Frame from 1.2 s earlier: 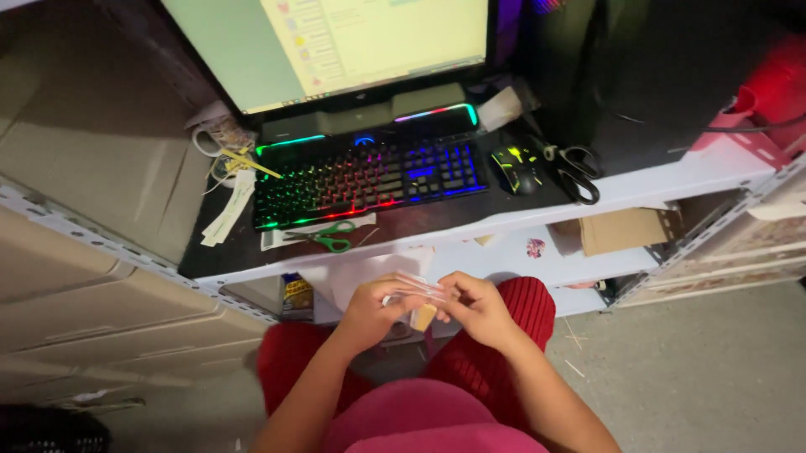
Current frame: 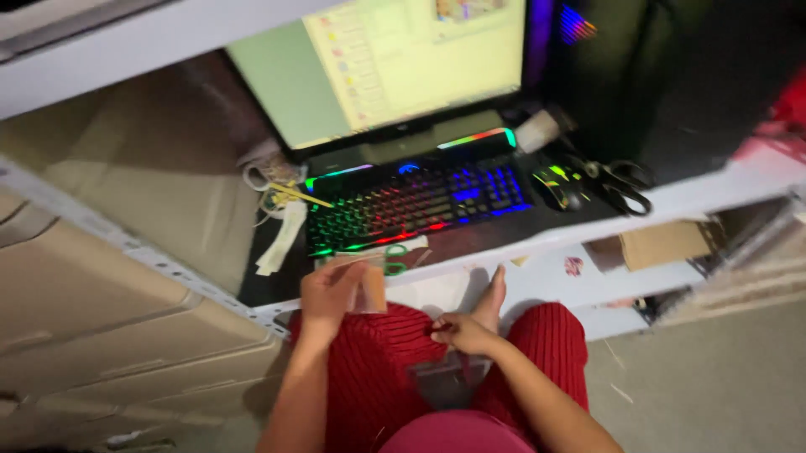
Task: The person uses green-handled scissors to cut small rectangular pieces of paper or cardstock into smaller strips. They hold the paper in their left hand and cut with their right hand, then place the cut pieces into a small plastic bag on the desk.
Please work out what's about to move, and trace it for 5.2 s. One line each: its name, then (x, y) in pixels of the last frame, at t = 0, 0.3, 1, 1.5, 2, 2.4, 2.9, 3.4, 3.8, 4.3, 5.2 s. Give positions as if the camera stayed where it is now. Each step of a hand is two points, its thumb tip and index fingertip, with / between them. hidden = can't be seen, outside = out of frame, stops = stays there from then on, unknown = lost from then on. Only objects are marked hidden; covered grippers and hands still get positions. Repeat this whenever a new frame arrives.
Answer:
small clear zip bag with tan pieces: (366, 284) (379, 277) (358, 254) (300, 266) (387, 283) (481, 247) (424, 237) (282, 238) (275, 242) stops
green-handled scissors: (387, 260) (387, 260) (387, 260) (387, 260) (387, 260) (387, 260) (387, 260) (387, 260) (379, 265) (416, 277) (417, 257)
long white paper strip: (285, 238) (285, 238) (285, 238) (285, 238) (285, 238) (296, 217) (283, 213) (281, 289) (301, 271) (303, 256) (296, 253)
long white paper strip: (278, 238) (278, 238) (278, 238) (278, 238) (278, 238) (291, 216) (278, 211) (275, 286) (294, 268) (296, 252) (291, 250)
left hand: (362, 266)/(363, 261) (370, 257)/(340, 226) (345, 258)/(347, 261) (281, 262)/(282, 265) (364, 277)/(362, 279) (303, 234)/(269, 218) (286, 224)/(280, 229) (275, 274)/(281, 269) (304, 263)/(294, 257) (309, 269)/(283, 257) (299, 278)/(287, 270)
right hand: (427, 343)/(432, 336) (382, 287)/(375, 271) (350, 260)/(348, 256) (359, 263)/(357, 263) (377, 279)/(370, 257) (479, 254)/(480, 247) (407, 246)/(414, 230) (272, 225)/(280, 207) (375, 273)/(369, 255) (425, 282)/(418, 267) (417, 268)/(415, 242)

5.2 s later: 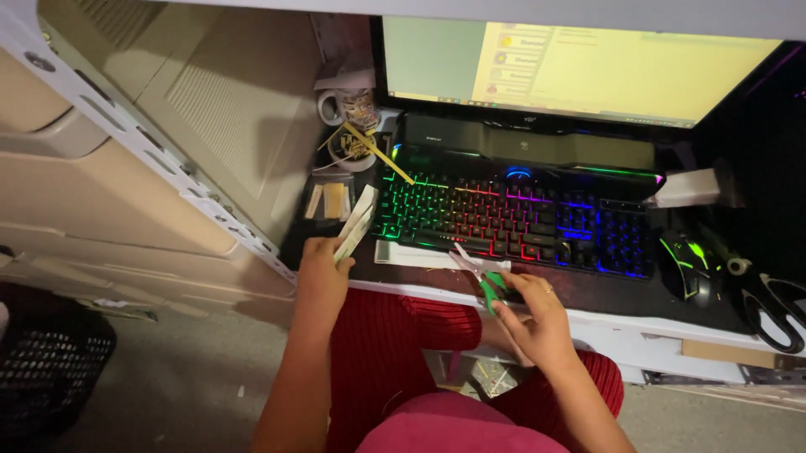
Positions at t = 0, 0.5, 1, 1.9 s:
green-handled scissors: (482, 277) (509, 271) (538, 273) (535, 301)
long white paper strip: (355, 226) (356, 226) (480, 227) (527, 197)
left hand: (351, 258)/(340, 243) (339, 246)/(329, 231) (470, 263)/(473, 235) (509, 260)/(512, 228)
right hand: (492, 303)/(502, 276) (511, 300)/(525, 266) (521, 301)/(541, 261) (527, 342)/(516, 283)

